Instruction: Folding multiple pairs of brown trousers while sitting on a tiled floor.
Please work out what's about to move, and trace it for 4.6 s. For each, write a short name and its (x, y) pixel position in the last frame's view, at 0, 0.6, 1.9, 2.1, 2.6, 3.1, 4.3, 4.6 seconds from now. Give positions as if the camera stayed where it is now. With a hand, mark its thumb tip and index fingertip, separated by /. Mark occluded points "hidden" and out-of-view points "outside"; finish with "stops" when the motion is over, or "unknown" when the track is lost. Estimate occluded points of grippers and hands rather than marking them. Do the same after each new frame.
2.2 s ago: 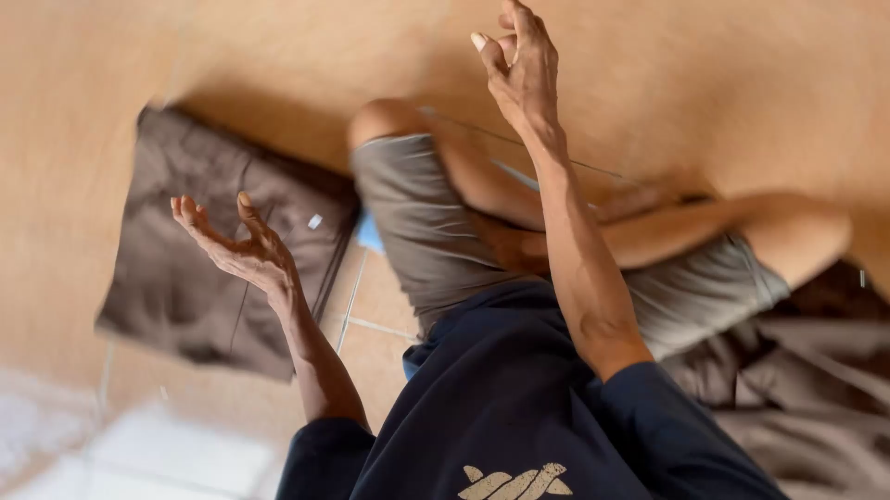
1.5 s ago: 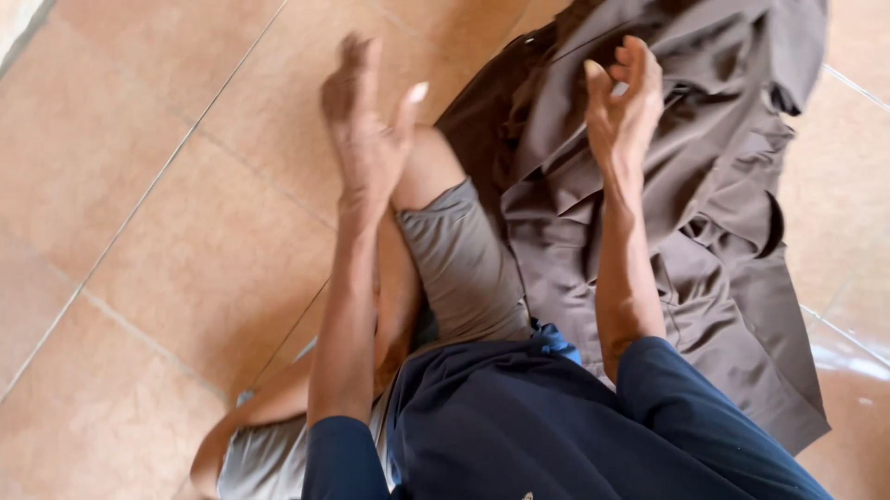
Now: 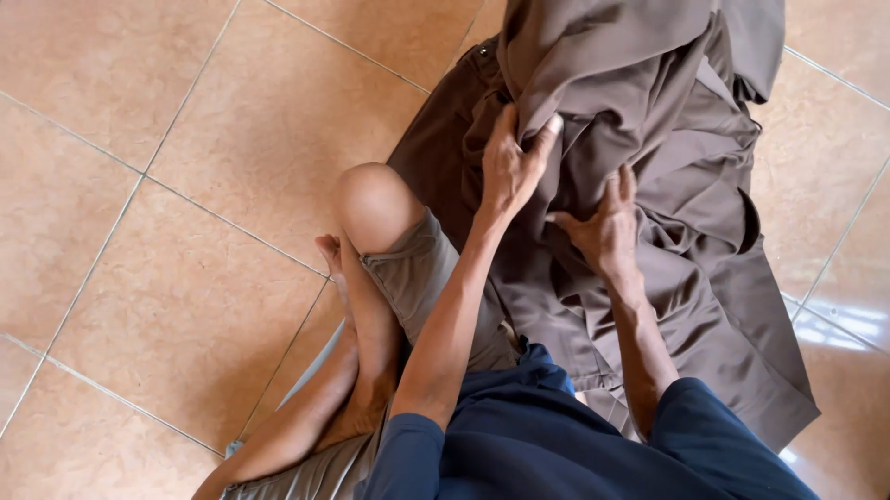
brown trousers: (605, 76) (465, 60) (232, 298) (169, 336) (225, 355) (230, 339) (218, 332) (236, 317)
left hand: (564, 123)/(535, 111) (387, 102)/(336, 60) (273, 332)/(263, 337) (200, 357)/(169, 363) (271, 374)/(228, 385) (286, 367)/(262, 356) (227, 409)/(198, 415) (269, 355)/(214, 403)
right hand: (553, 222)/(607, 158) (403, 123)/(399, 81) (309, 300)/(297, 287) (223, 337)/(215, 344) (306, 326)/(268, 287) (266, 322)/(260, 256) (284, 308)/(265, 282) (299, 296)/(284, 282)

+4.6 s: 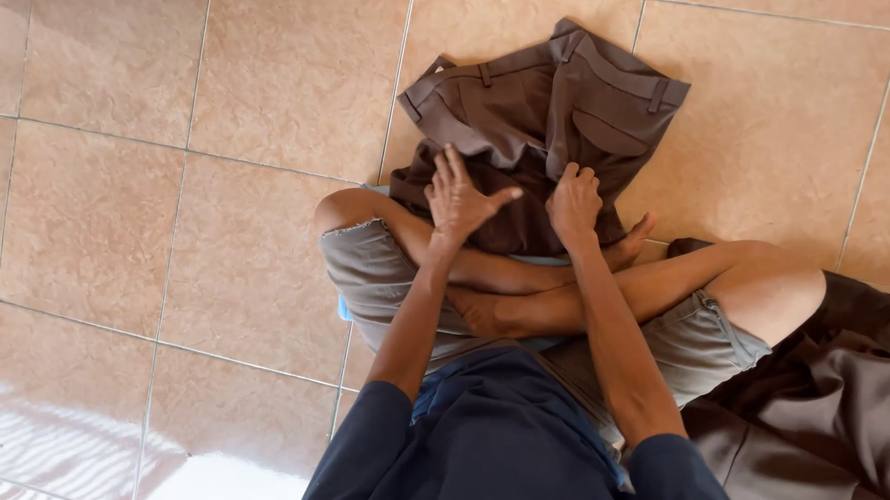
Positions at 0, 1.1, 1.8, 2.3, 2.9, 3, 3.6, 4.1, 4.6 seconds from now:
brown trousers: (535, 136) (479, 109) (523, 161) (508, 160) (513, 154) (517, 156) (523, 160) (510, 168) (501, 168)
left hand: (512, 192)/(446, 147) (470, 76)/(419, 53) (575, 248)/(586, 245) (548, 223)/(545, 185) (564, 221)/(598, 206) (570, 232)/(586, 184) (583, 271)/(591, 205) (544, 197)/(544, 188) (399, 146)/(407, 161)
right hand: (562, 189)/(575, 169) (558, 194)/(577, 165) (697, 155)/(675, 144) (620, 139)/(615, 134) (625, 172)/(627, 159) (637, 186)/(639, 174) (602, 260)/(611, 235) (603, 250)/(604, 217) (619, 244)/(697, 214)

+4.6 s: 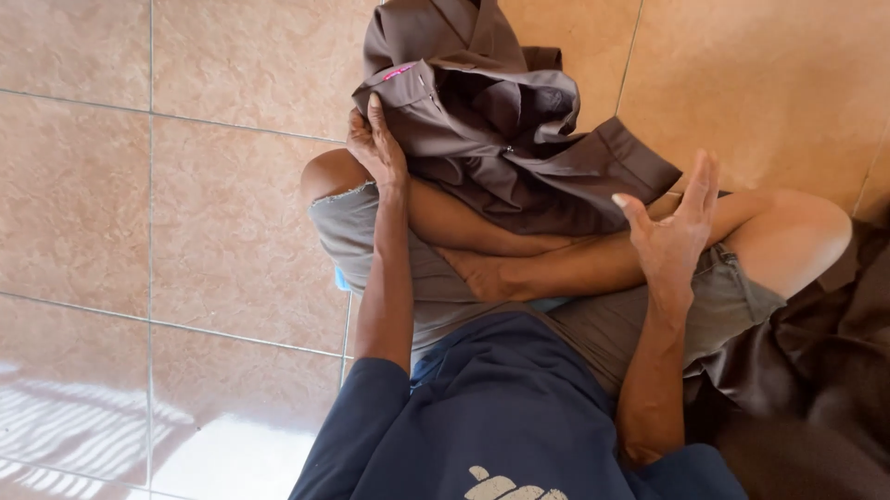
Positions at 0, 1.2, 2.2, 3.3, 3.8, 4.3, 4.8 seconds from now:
brown trousers: (487, 118) (495, 110) (495, 118) (477, 122) (500, 117) (643, 27) (569, 69)
left hand: (373, 99)/(383, 116) (475, 100)/(459, 106) (552, 156)/(539, 156) (595, 168)/(611, 127) (666, 165)/(673, 157) outside (356, 116)/(350, 127)
right hand: (615, 195)/(700, 157) (592, 228)/(593, 184) (620, 194)/(647, 183) (605, 144)/(611, 136) (444, 184)/(462, 122) (693, 88)/(664, 58) (614, 142)/(633, 121)

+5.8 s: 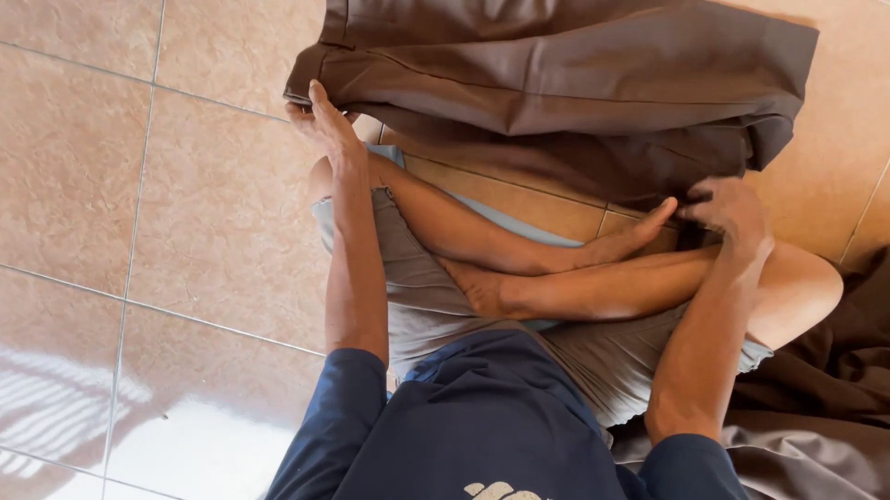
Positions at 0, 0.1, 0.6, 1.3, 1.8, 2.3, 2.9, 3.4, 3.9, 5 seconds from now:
brown trousers: (563, 86) (562, 94) (558, 88) (583, 95) (582, 109) (560, 120) (563, 115) (583, 111) (594, 91) (568, 68)
left hand: (312, 86)/(307, 88) (312, 86)/(306, 87) (320, 85)/(317, 85) (325, 79)/(317, 79) (336, 72)/(332, 74) (341, 74)/(337, 77) (330, 74)/(326, 75) (339, 77)/(328, 79) (627, 166)/(637, 118) (538, 19)/outside
right hand: (690, 210)/(697, 200) (692, 180)/(700, 176) (721, 107)/(716, 94) (677, 126)/(689, 97) (683, 114)/(716, 87) unknown

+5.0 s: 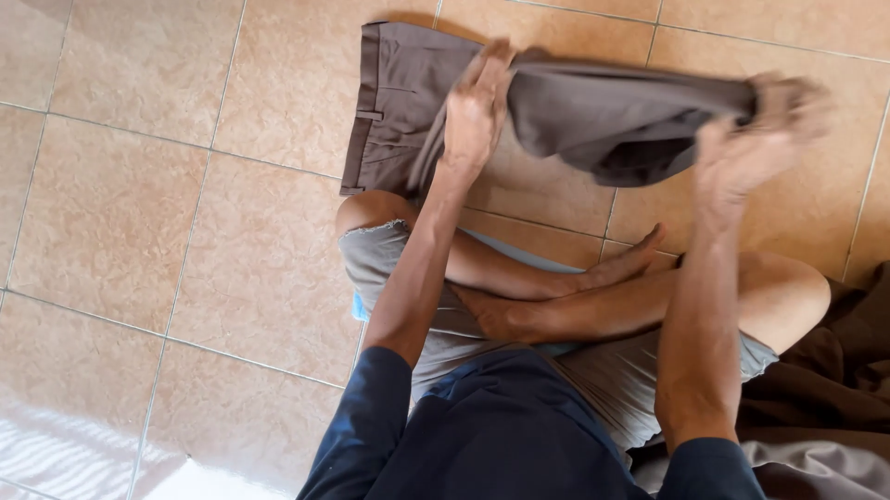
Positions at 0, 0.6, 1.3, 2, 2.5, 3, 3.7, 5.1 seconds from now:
brown trousers: (535, 111) (507, 116) (471, 113) (468, 122) (467, 112) (464, 114) (487, 130) (456, 129)
left hand: (506, 75)/(509, 49) (376, 157)/(375, 156) (494, 179)/(495, 144) (475, 129)/(480, 130) (488, 160)/(492, 156) (530, 182)/(515, 163) (512, 188)/(488, 156) (445, 144)/(426, 110)
right hand: (792, 109)/(773, 86) (549, 221)/(543, 187) (576, 194)/(591, 189) (583, 208)/(594, 198) (581, 167)/(545, 194) (602, 144)/(633, 121) (647, 187)/(679, 190) (629, 177)/(631, 175)

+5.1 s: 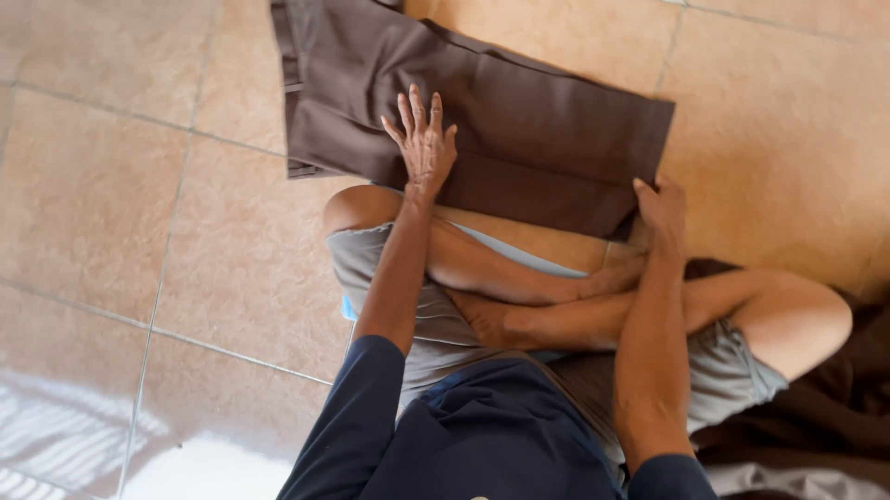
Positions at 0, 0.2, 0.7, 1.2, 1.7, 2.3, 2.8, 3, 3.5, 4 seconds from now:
brown trousers: (466, 118) (476, 116) (492, 118) (509, 116) stops
left hand: (453, 133)/(435, 95) (462, 139)/(456, 114) (482, 139)/(465, 110) (496, 209)/(505, 182) (503, 194)/(500, 195) stops
right hand: (645, 182)/(646, 180) (646, 180)/(664, 187) (685, 186)/(712, 189) (717, 191)/(727, 189) (707, 190)/(717, 198) (730, 191)/(756, 186) (722, 184)/(742, 179) (713, 198)/(750, 195) (728, 183)/(731, 184) (706, 222)/(737, 218)

